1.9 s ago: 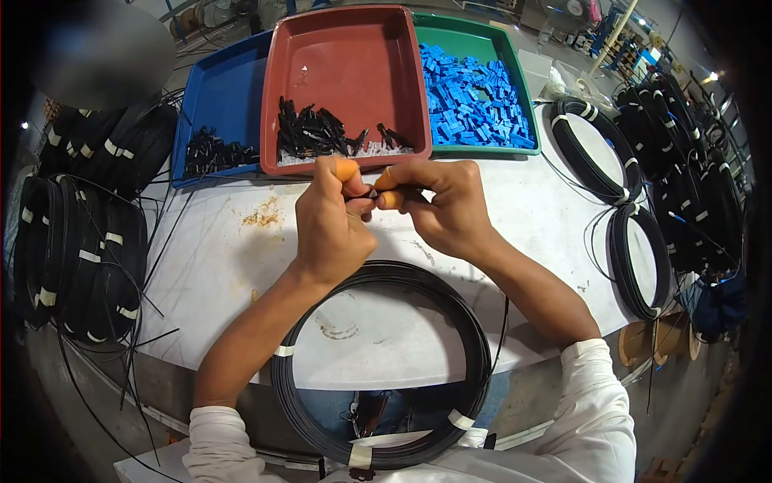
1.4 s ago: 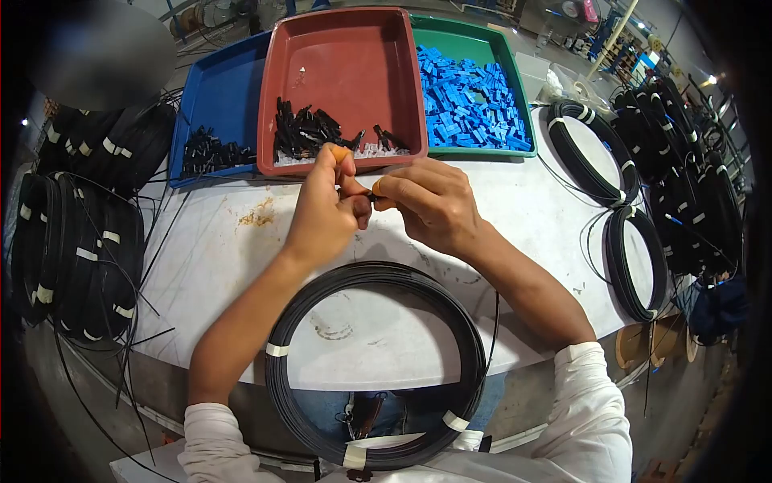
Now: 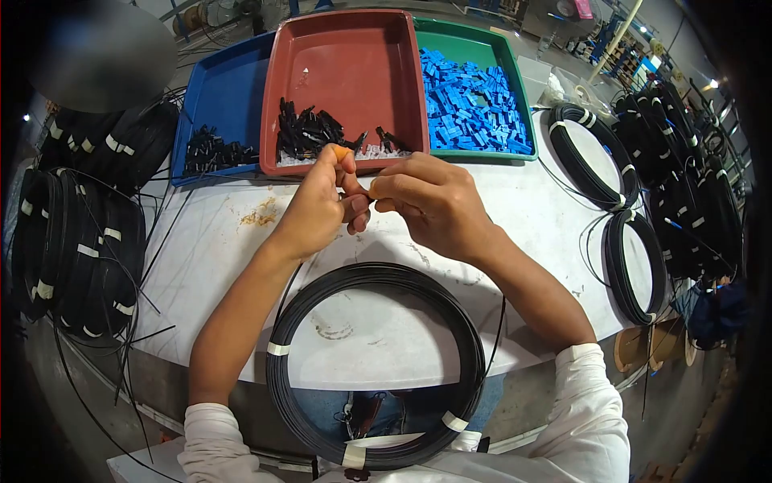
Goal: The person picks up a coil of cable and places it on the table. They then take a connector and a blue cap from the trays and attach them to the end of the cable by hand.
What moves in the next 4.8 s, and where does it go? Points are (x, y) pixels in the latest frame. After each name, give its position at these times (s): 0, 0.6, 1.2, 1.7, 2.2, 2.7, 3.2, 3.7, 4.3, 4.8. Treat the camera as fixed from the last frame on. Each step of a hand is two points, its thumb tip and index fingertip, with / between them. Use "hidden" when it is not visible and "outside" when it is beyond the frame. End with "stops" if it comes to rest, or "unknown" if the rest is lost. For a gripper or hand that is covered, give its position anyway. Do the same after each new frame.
black connector body: (369, 197) (369, 198) (369, 198) (367, 188) (378, 186) (387, 178) (384, 184) (371, 206) (380, 223) (378, 225)
left hand: (362, 194)/(349, 168) (350, 198)/(351, 184) (352, 201)/(347, 182) (346, 188)/(345, 173) (367, 188)/(352, 145) (346, 148)/(365, 138) (366, 173)/(366, 150) (363, 204)/(342, 164) (348, 160)/(359, 126) (374, 144)/(397, 124)
right hand: (389, 201)/(377, 192) (389, 203)/(378, 188) (395, 200)/(377, 189) (390, 188)/(382, 180) (395, 198)/(379, 179) (428, 194)/(393, 176) (425, 202)/(393, 183) (423, 214)/(379, 202) (412, 229)/(384, 206) (404, 234)/(391, 219)

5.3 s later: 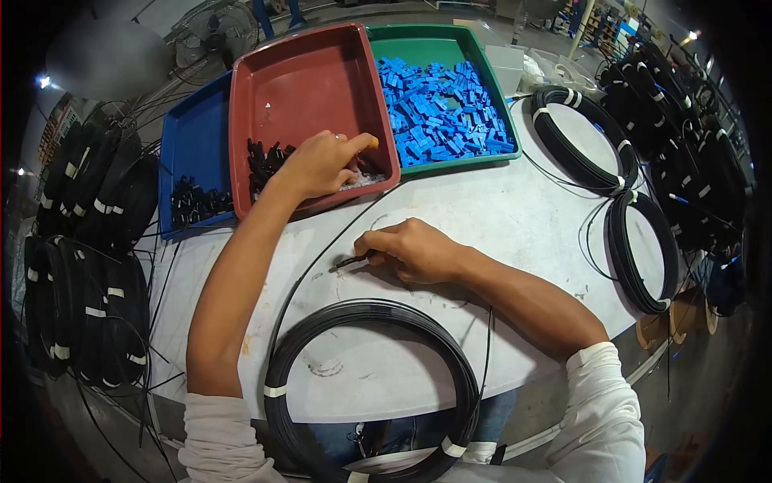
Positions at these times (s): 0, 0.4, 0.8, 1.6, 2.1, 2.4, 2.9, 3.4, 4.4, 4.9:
black connector body: (352, 261) (352, 261) (352, 262) (351, 231) (338, 235) (339, 241) (339, 245) (337, 247) stops
small clear plastic cap: hidden hidden hidden (299, 228) (313, 241) (318, 244) (318, 249) (318, 251) stops
left hand: (349, 167)/(368, 146) (340, 168)/(361, 143) (330, 167)/(339, 136) (289, 229)/(290, 210) (303, 245)/(302, 223) (308, 248)/(307, 228) (312, 253)/(309, 236) (311, 255)/(309, 237) (304, 251)/(300, 232) (308, 258)/(304, 236)
right hand: (378, 266)/(364, 252) (386, 263)/(363, 253) (378, 264)/(364, 255) (393, 234)/(356, 223) (388, 235)/(352, 227) (385, 238)/(351, 232) (385, 241)/(351, 236) (395, 246)/(352, 237) (378, 253)/(348, 243) (373, 250)/(347, 235)

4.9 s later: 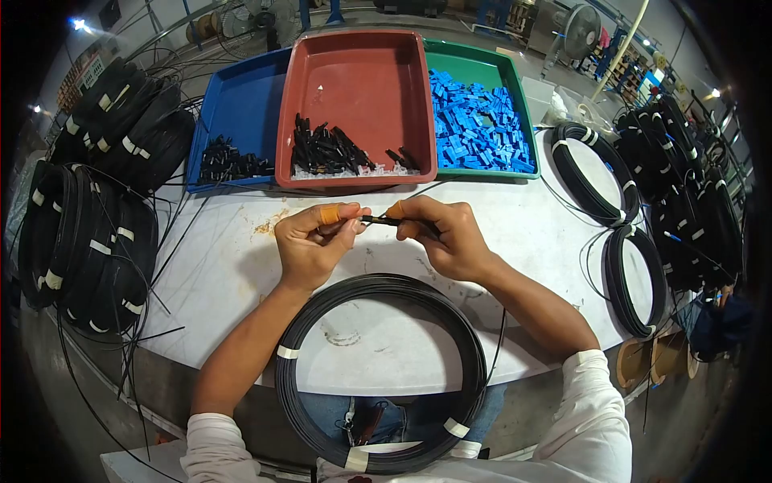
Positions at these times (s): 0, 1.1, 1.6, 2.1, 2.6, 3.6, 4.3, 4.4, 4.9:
coil of black cable with tape bands: (380, 374) (384, 374) (387, 371) (403, 337) (404, 344) (379, 369) stops
black connector body: (379, 220) (384, 233) (378, 243) (375, 254) (376, 253) (384, 241) (383, 230) stops
small clear plastic cap: (359, 219) (367, 234) hidden hidden hidden hidden hidden hidden hidden
blue connector cap: hidden hidden hidden hidden hidden (316, 195) (332, 203) (335, 206) (320, 215)
left hand: (354, 225)/(355, 203) (364, 239)/(361, 200) (365, 220)/(360, 194) (465, 116)/(479, 115) (461, 116)/(472, 119) (330, 201)/(309, 188) (340, 208)/(329, 200) (343, 212)/(332, 202) (330, 220)/(321, 210)
right hand: (414, 228)/(395, 210) (430, 239)/(395, 228) (400, 251)/(392, 238) (398, 261)/(386, 248) (398, 263)/(386, 247) (399, 247)/(390, 236) (397, 238)/(393, 227) (398, 236)/(394, 226) (402, 235)/(388, 221)

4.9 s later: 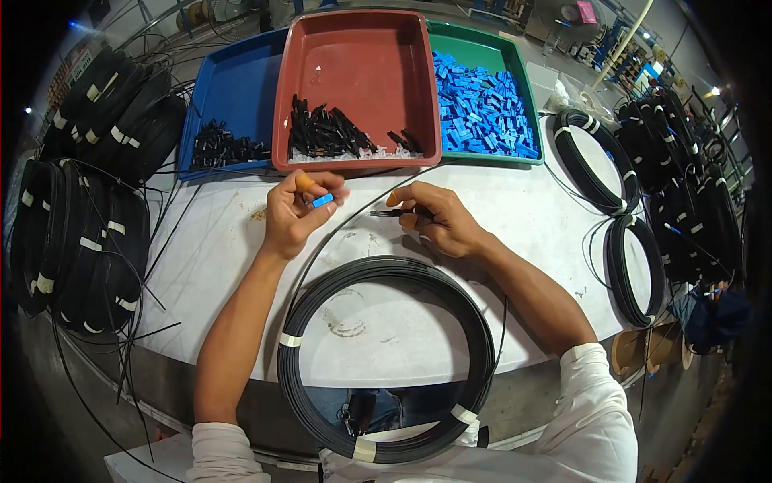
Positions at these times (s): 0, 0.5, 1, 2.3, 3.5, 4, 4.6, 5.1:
black connector body: (387, 214) (375, 207) (370, 214) (375, 215) (383, 217) (377, 227) (374, 218) (386, 186)
blue connector cap: (322, 200) (331, 197) (338, 212) (346, 215) (363, 218) (351, 228) (355, 222) (368, 185)
left hand: (333, 205)/(323, 195) (346, 197)/(338, 185) (346, 213)/(337, 203) (357, 222)/(339, 209) (365, 228)/(349, 188) (364, 227)/(336, 193) (362, 225)/(338, 189) (279, 350)/(243, 310)
right hand: (407, 221)/(393, 205) (418, 219)/(385, 204) (408, 232)/(375, 214) (403, 222)/(398, 212) (400, 225)/(403, 214) (406, 232)/(407, 228) (393, 223)/(390, 215) (410, 327)/(390, 269)

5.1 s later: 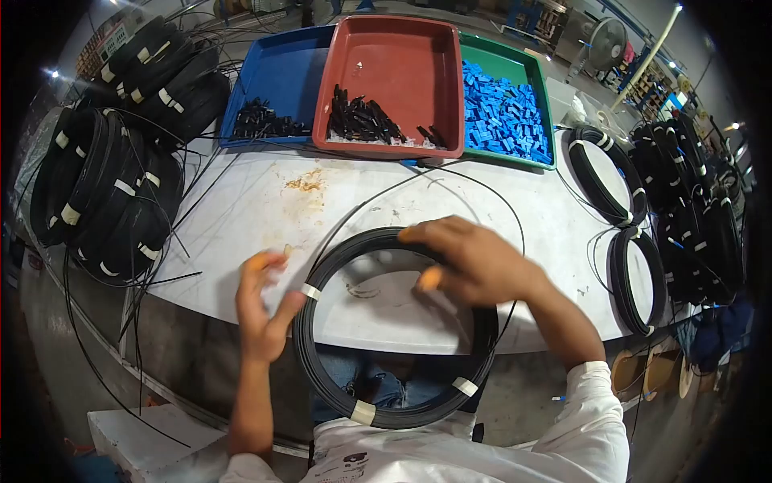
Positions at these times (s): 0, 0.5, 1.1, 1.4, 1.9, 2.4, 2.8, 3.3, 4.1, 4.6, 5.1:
coil of black cable with tape bands: (396, 327) (396, 336) (355, 396) (361, 360) (369, 319) (380, 314) (377, 309) (375, 304) (378, 311) (378, 313) (388, 313)
black connector body: (410, 163) (410, 163) (500, 262) (511, 191) (555, 220) stops
blue connector cap: (397, 162) (397, 162) (514, 274) (540, 252) (566, 226) stops
left hand: (301, 293)/(272, 255) (312, 368)/(285, 340) (357, 473)/outside (340, 422)/(371, 462) (322, 407)/(345, 405) (272, 117)/(280, 107) (286, 120)/(289, 112) (270, 111)/(279, 101) (289, 99)/(290, 77) (374, 122)/(357, 77) (415, 165)/(394, 116)
right hand: (424, 285)/(411, 232) (429, 259)/(412, 219) (602, 157)/(570, 141) (541, 173)/(530, 164) (430, 189)/(422, 177) (435, 180)/(430, 171) (393, 155)/(394, 152) (390, 188)/(388, 180) (412, 184)/(409, 172) (428, 175)/(430, 167) (446, 177)/(445, 167)

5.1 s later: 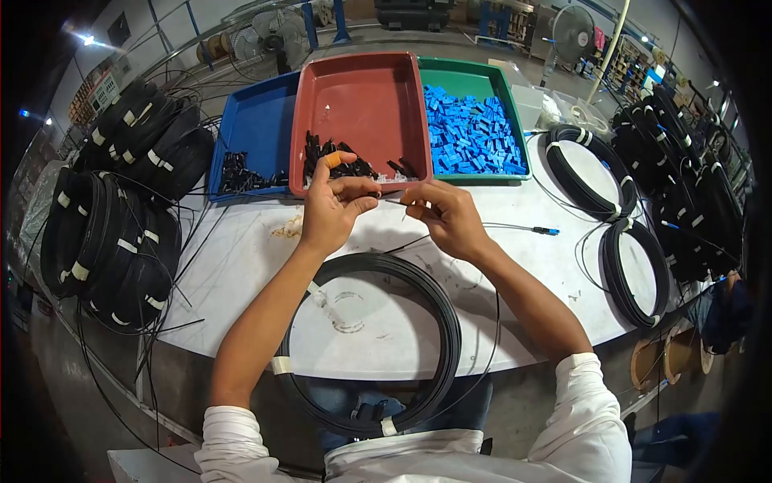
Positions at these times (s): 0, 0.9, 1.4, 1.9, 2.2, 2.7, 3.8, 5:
small black connector boot: hidden hidden hidden hidden hidden hidden (374, 207) (389, 234)
left hand: (379, 204)/(354, 160) (242, 166)/(244, 145) (232, 165)/(229, 143) (221, 151)/(228, 135) (231, 160)/(245, 141) (243, 154)/(250, 139) (371, 212)/(370, 202) (384, 239)/(378, 207)
right hand: (410, 211)/(407, 201) (406, 229)/(403, 222) (406, 229)/(402, 221) (404, 229)/(401, 222) (404, 232)/(400, 225) (404, 233)/(400, 225) (416, 217)/(411, 209) (399, 246)/(396, 231)

